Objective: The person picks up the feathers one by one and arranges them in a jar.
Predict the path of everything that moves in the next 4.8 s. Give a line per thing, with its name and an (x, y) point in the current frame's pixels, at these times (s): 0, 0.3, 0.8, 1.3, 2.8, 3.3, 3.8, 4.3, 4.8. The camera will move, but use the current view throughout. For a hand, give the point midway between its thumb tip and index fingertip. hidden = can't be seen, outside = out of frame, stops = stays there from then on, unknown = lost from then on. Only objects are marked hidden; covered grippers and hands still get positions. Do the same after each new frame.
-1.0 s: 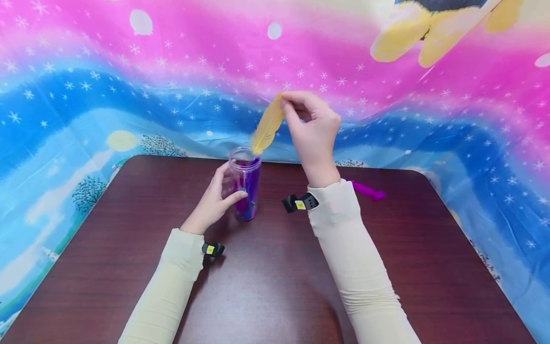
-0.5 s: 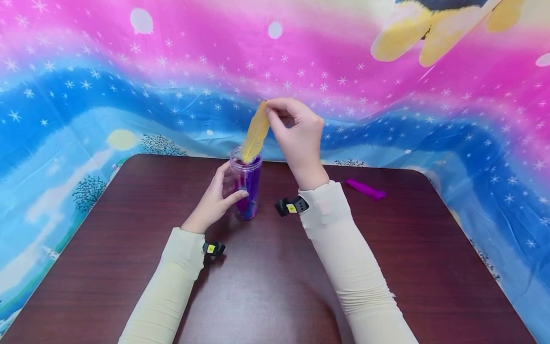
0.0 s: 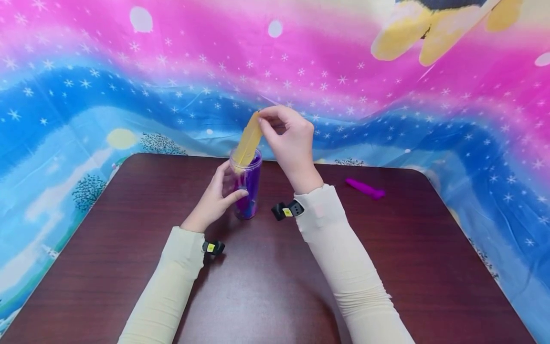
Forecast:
yellow feather: (249, 141) (245, 149) (244, 159) (242, 168) (239, 184) stops
right hand: (261, 114) (254, 121) (250, 130) (246, 140) (239, 154) (242, 155) (252, 158) (266, 162) (285, 170)

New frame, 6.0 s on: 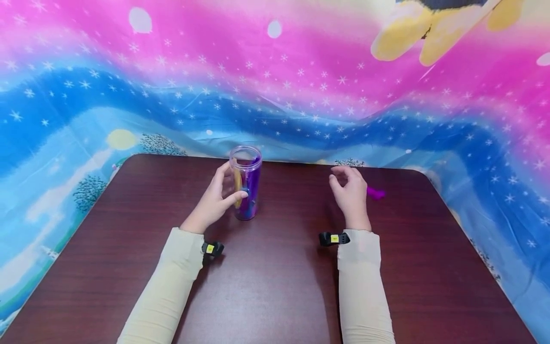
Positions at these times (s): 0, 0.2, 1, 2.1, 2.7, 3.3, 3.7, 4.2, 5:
magenta feather: (370, 192) (370, 192) (370, 192) (370, 192) (364, 190) (358, 187) (359, 189) (360, 189) (350, 183)
right hand: (336, 172) (340, 173) (354, 170) (352, 185) (355, 186) (356, 188) (356, 185) (358, 183) (361, 183)

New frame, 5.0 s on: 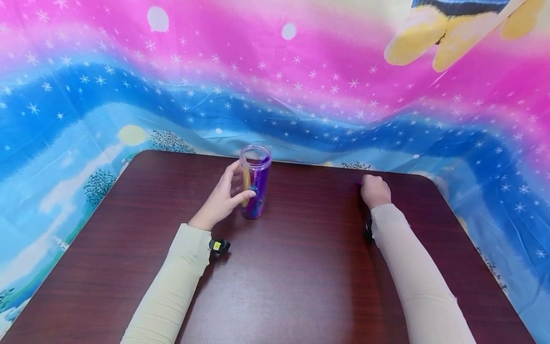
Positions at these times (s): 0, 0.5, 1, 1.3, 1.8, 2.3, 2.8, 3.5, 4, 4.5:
magenta feather: (363, 184) (362, 178) (357, 176) (355, 176) (350, 174) (347, 170) (340, 166) (332, 159) (328, 155) (324, 152)
right hand: (368, 186) (366, 179) (364, 174) (361, 171) (356, 167) (353, 162) (345, 155) (339, 147) (336, 143) (332, 140)

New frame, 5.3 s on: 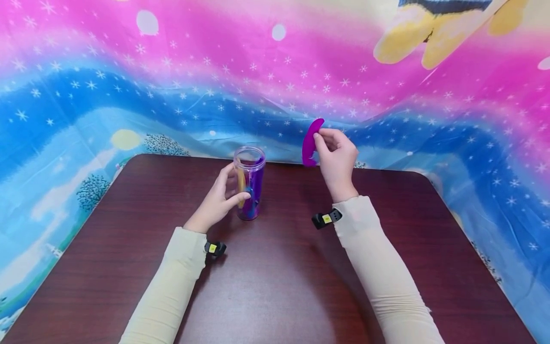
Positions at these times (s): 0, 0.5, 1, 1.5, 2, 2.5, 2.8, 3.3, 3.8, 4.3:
magenta feather: (309, 141) (303, 135) (296, 131) (284, 127) (271, 126) (259, 131) (252, 136) (247, 144) (247, 151) (245, 156)
right hand: (318, 131) (313, 124) (307, 121) (296, 118) (282, 118) (269, 124) (262, 128) (255, 136) (253, 141) (250, 145)

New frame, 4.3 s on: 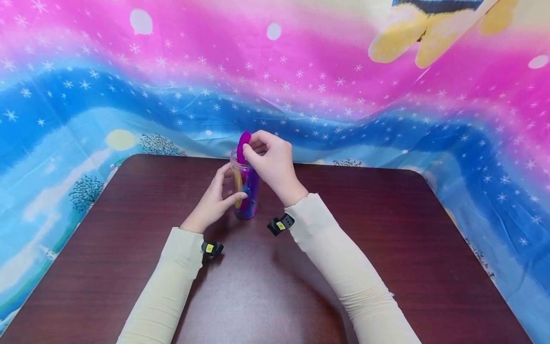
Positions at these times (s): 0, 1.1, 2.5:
magenta feather: (242, 156) (244, 173) (244, 179)
right hand: (247, 144) (243, 150) (278, 150)

